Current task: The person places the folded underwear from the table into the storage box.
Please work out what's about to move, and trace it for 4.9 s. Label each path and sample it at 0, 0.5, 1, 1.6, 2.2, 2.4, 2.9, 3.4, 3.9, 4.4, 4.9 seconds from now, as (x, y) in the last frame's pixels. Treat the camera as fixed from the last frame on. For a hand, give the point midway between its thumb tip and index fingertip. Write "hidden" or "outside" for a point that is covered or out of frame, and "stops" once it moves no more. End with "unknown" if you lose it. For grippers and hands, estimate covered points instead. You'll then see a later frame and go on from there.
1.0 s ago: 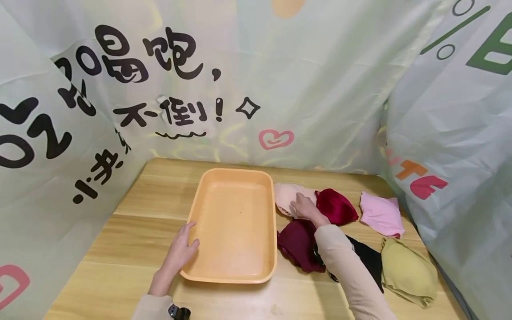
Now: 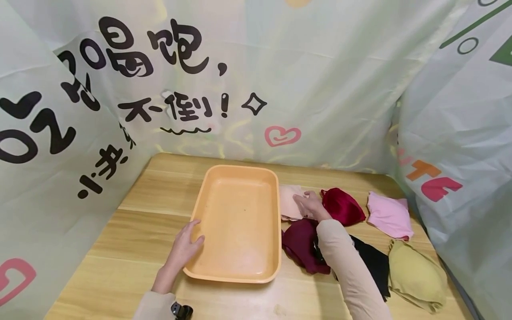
pale peach folded bra: (294, 201) (293, 203) (294, 204) (297, 182) (256, 192) (257, 195) (257, 196) (257, 197) (258, 202) (254, 204) (254, 204)
right hand: (304, 195) (305, 201) (299, 198) (311, 171) (267, 180) (266, 183) (263, 186) (265, 186) (277, 188) (275, 190) (281, 199)

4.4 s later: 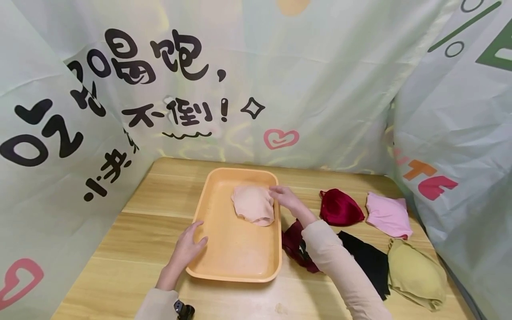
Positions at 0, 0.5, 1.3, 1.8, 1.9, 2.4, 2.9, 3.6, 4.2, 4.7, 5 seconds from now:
plum folded bra: (298, 246) (298, 246) (298, 246) (298, 246) (298, 246) (305, 248) (305, 255) (307, 263) (313, 258) (314, 235) (303, 221)
right hand: (274, 190) (280, 199) (307, 208) (313, 217) (313, 219) (312, 225) (311, 231) (314, 236) (322, 233) (331, 213) (325, 199)

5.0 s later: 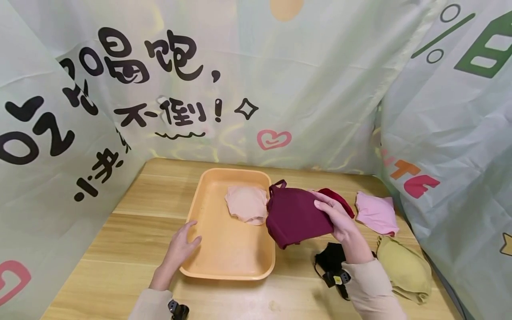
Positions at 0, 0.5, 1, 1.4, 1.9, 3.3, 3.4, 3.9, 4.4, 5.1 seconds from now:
plum folded bra: (297, 216) (274, 209) (256, 230) (248, 234) (243, 242) (238, 248) stops
red satin folded bra: (337, 201) (337, 201) (337, 201) (337, 201) (337, 201) (337, 201) (337, 201) (337, 201) (337, 201) (327, 206)
right hand: (317, 197) (297, 190) (274, 209) (265, 216) (255, 225) (266, 223) (268, 220) (287, 208) (310, 201) (338, 196)

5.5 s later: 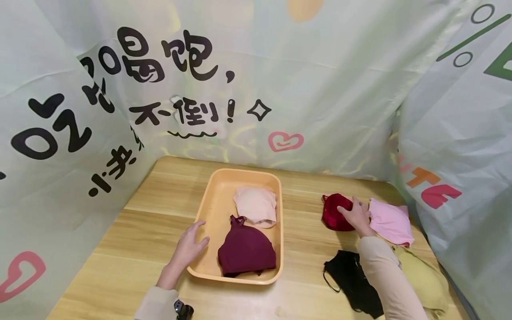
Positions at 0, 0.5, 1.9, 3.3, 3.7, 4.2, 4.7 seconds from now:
red satin folded bra: (339, 212) (338, 213) (340, 218) (323, 192) (300, 188) (269, 191) (258, 193)
right hand: (352, 203) (347, 209) (351, 213) (337, 183) (314, 179) (281, 184) (267, 185)

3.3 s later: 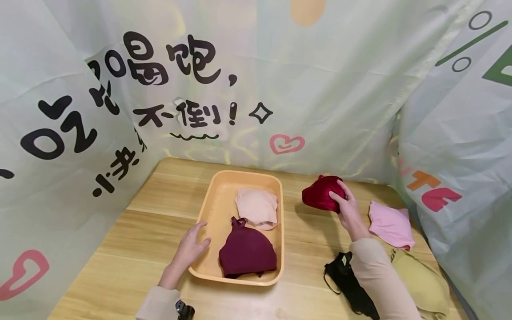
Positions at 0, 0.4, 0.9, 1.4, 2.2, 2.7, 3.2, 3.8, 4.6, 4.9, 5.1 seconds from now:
red satin folded bra: (324, 194) (301, 190) (270, 193) (259, 195) (255, 196) (255, 198) stops
right hand: (338, 186) (315, 181) (282, 185) (269, 187) (266, 188) (271, 193) (275, 198) (280, 212) (297, 222) (308, 223) (313, 227)

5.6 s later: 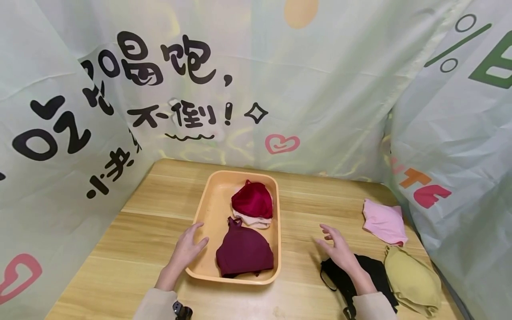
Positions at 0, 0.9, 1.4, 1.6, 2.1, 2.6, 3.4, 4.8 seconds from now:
black folded bra: (361, 279) (361, 279) (357, 282) (356, 284) (356, 284) (355, 284) (356, 284) (322, 246)
right hand: (323, 234) (352, 256) (363, 267) (367, 267) (366, 266) (367, 267) (367, 267) (336, 231)

